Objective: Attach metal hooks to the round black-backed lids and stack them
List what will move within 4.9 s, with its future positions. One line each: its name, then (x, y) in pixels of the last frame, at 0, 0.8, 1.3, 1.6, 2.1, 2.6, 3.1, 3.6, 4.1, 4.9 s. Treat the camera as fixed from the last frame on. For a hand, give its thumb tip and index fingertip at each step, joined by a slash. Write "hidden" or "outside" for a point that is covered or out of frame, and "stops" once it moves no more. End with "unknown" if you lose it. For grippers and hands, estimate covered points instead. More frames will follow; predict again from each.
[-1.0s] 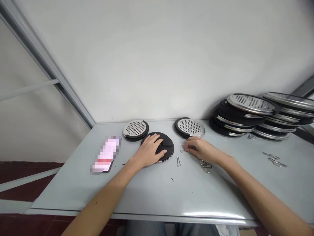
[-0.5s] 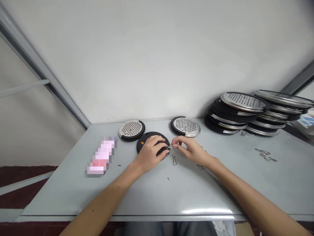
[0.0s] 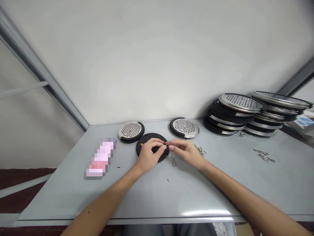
left hand: (164, 146)/(167, 148) (158, 147)/(159, 141) stops
right hand: (170, 147)/(166, 146) (174, 145)/(170, 142) (173, 147)/(167, 142) (173, 148)/(167, 142) (173, 148)/(168, 144) (173, 148)/(168, 144) (173, 145)/(168, 144) (172, 146)/(167, 144) (172, 147)/(168, 149) (173, 146)/(173, 150)

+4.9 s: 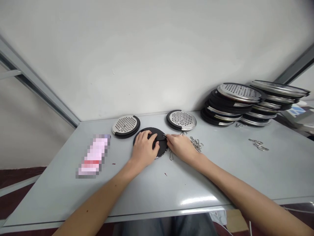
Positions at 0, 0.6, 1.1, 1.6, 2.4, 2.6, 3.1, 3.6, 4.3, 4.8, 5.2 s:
round black-backed lid with orange sticker: (151, 143) (151, 143) (151, 143) (151, 143) (151, 143) (152, 146) (151, 156) stops
small metal wire hook: (165, 136) (165, 136) (165, 136) (165, 136) (166, 136) (168, 137) (163, 138) stops
left hand: (157, 141)/(157, 135) (157, 141)/(158, 135) (157, 141)/(158, 136) (157, 141)/(158, 136) (158, 143)/(157, 135) (162, 146)/(157, 137) (158, 148)/(151, 147) (155, 144)/(158, 137) (155, 145)/(160, 136) stops
right hand: (170, 140)/(170, 143) (171, 140)/(170, 141) (172, 141)/(170, 142) (170, 140)/(170, 142) (170, 140)/(166, 136) (170, 138)/(165, 134) (168, 138)/(163, 134) (165, 141)/(160, 138) (165, 144)/(160, 140) stops

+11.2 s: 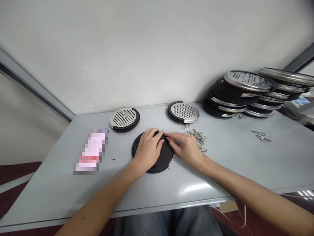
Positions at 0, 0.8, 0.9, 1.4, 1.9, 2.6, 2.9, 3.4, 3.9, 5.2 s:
round black-backed lid with orange sticker: (153, 152) (153, 152) (153, 152) (152, 152) (153, 152) (152, 151) (152, 152) (151, 152) (148, 141) (154, 129)
small metal wire hook: (165, 134) (164, 134) (165, 134) (165, 135) (165, 135) (162, 124) (161, 119) (160, 111) stops
left hand: (162, 139)/(164, 132) (161, 138)/(164, 131) (161, 138)/(164, 131) (160, 138)/(164, 130) (160, 138)/(164, 132) (161, 138)/(165, 133) (160, 139)/(166, 134) (161, 139)/(163, 133) (161, 132)/(158, 125) (155, 143)/(152, 132)
right hand: (170, 139)/(164, 136) (170, 138)/(164, 136) (171, 138)/(164, 136) (169, 139)/(162, 135) (168, 140)/(162, 137) (168, 140)/(162, 137) (169, 142)/(164, 138) (174, 133)/(168, 128) (173, 131)/(170, 124) (168, 137)/(165, 125)

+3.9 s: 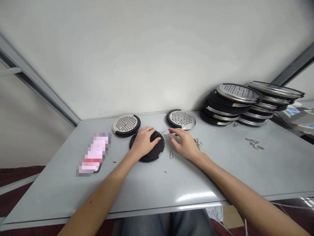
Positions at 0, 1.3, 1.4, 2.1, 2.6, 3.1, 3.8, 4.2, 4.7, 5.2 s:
round black-backed lid with orange sticker: (147, 146) (153, 135) (153, 135) (154, 135) (156, 130) (157, 130) (161, 124) (161, 124) (163, 124) (174, 119)
round black-backed lid with white sticker: (181, 119) (181, 119) (181, 119) (181, 119) (182, 118) (184, 112) (150, 141) (142, 153) (146, 147) (149, 143)
left hand: (159, 137)/(157, 131) (154, 148)/(151, 137) (155, 148)/(152, 138) (155, 148)/(152, 135) (155, 143)/(156, 131) (155, 141)/(156, 130) (128, 128)/(134, 125) (135, 137)/(136, 135) (135, 139)/(137, 129) (137, 138)/(138, 129)
right hand: (171, 136)/(168, 130) (165, 143)/(164, 131) (166, 143)/(164, 132) (172, 134)/(170, 124) (174, 126)/(176, 121) (190, 110)/(187, 107) (165, 125)/(159, 132) (161, 138)/(157, 135) (169, 135)/(164, 129) (178, 129)/(172, 126)

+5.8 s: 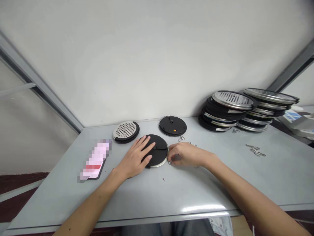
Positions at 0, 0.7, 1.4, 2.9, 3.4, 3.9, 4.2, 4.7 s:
round black-backed lid with white sticker: (152, 151) (150, 153) (154, 151) (157, 154) stops
small metal wire hook: (170, 161) (167, 140) (162, 135) (155, 138) stops
left hand: (149, 155)/(155, 143) (160, 149)/(149, 146) (157, 145)/(154, 141) (155, 148)/(156, 137) stops
right hand: (175, 163)/(171, 164) (169, 139)/(167, 139) (164, 135)/(161, 134) (158, 138)/(154, 138) (159, 137)/(154, 136) (159, 137)/(154, 137) stops

